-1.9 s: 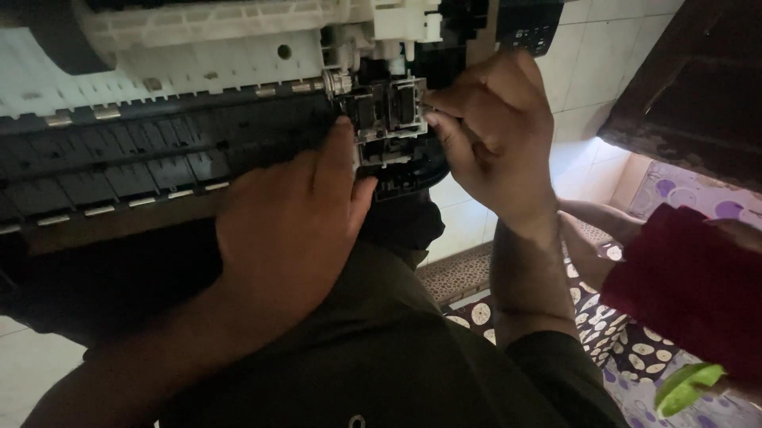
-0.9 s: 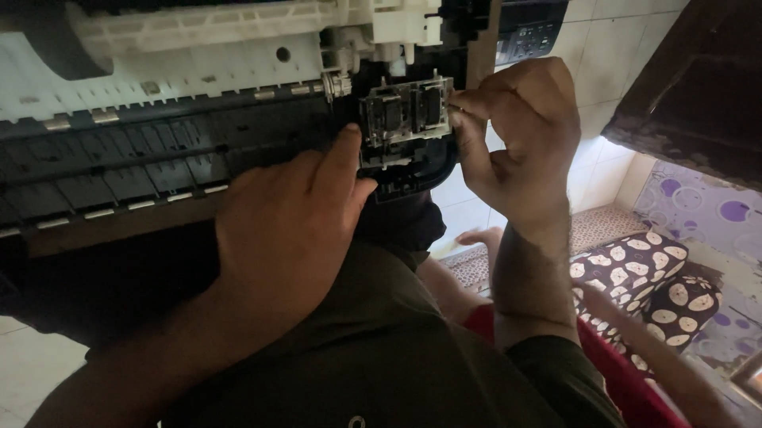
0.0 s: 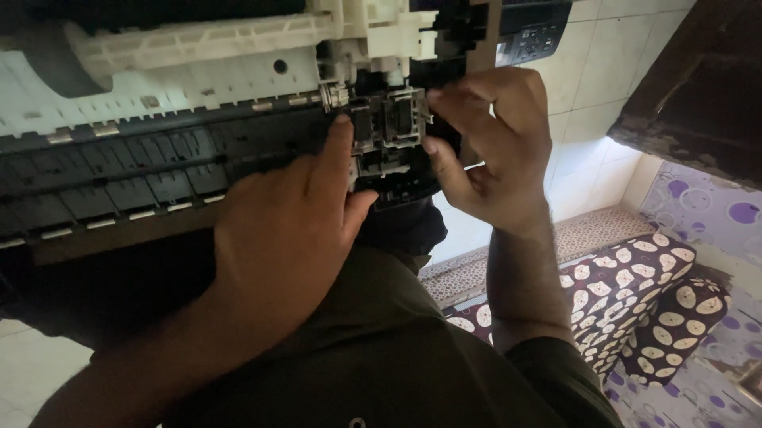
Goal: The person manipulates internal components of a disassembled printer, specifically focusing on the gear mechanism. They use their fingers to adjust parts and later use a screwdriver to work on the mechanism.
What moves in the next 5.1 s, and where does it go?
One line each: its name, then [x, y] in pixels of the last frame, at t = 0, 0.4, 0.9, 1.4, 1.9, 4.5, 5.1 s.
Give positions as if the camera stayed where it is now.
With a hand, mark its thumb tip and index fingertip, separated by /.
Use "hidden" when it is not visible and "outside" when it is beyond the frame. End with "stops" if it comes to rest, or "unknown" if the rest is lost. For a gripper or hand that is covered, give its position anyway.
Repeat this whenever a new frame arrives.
left hand: [370, 200]/[344, 124] [370, 198]/[345, 124] [370, 201]/[357, 142] [369, 225]/[360, 156] [316, 261]/[307, 214] unknown
right hand: [427, 138]/[431, 101] [433, 141]/[427, 114] [459, 152]/[433, 119] [471, 142]/[463, 138] [426, 237]/[400, 168] [441, 362]/outside outside

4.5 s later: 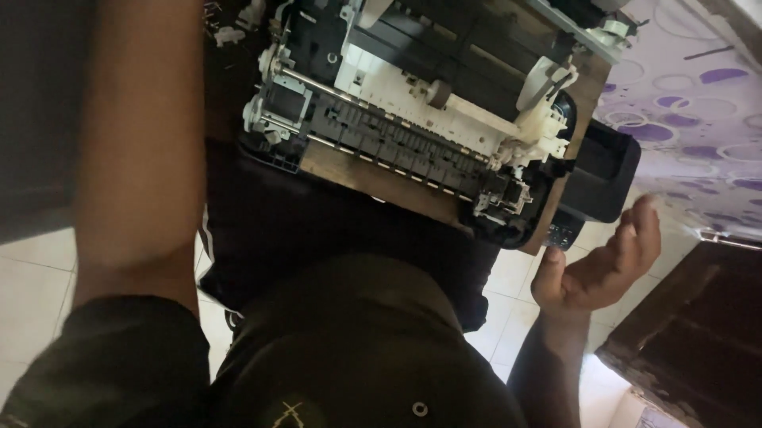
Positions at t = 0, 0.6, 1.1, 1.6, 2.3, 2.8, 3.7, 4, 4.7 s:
black and red multi-bit screwdriver: hidden [299, 195] [537, 178] [556, 185] [550, 169] [552, 171] [661, 219] [669, 229] [660, 230]
right hand: [563, 246]/[628, 228] [264, 266]/[252, 170] [509, 194]/[540, 149] [536, 200]/[571, 157] [526, 182]/[565, 140] [523, 184]/[560, 138] [617, 220]/[654, 184] [625, 229]/[654, 194] [618, 230]/[647, 198]

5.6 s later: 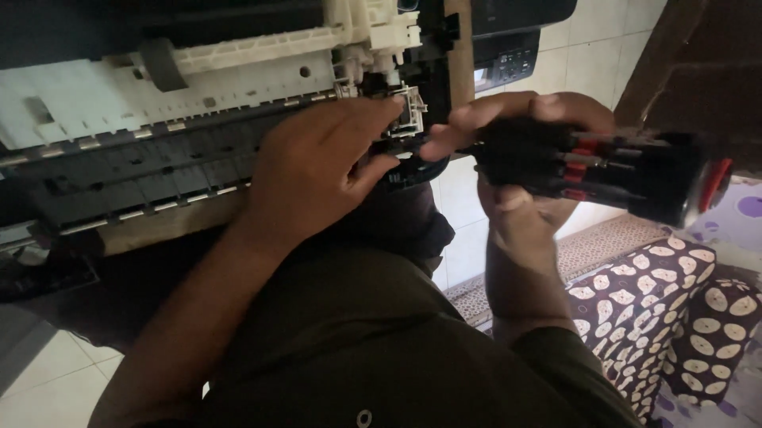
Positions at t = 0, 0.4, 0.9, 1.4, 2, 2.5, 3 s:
small white printer carriage with black pads: [402, 112] [401, 109] [398, 109] [396, 110] [397, 112] [399, 117] [387, 126]
black and red multi-bit screwdriver: [583, 164] [560, 158] [539, 155] [537, 154] [533, 161] [527, 159] [524, 168]
left hand: [396, 161]/[397, 110] [397, 172]/[379, 155] [390, 163]/[377, 159] [389, 164]/[380, 157] [390, 165]/[380, 157] [387, 168]/[383, 156] [385, 170]/[378, 161]
right hand: [541, 188]/[534, 119] [489, 178]/[515, 113] [472, 178]/[496, 113] [469, 179]/[494, 114] [462, 184]/[488, 124] [467, 185]/[594, 90] [486, 181]/[563, 128]

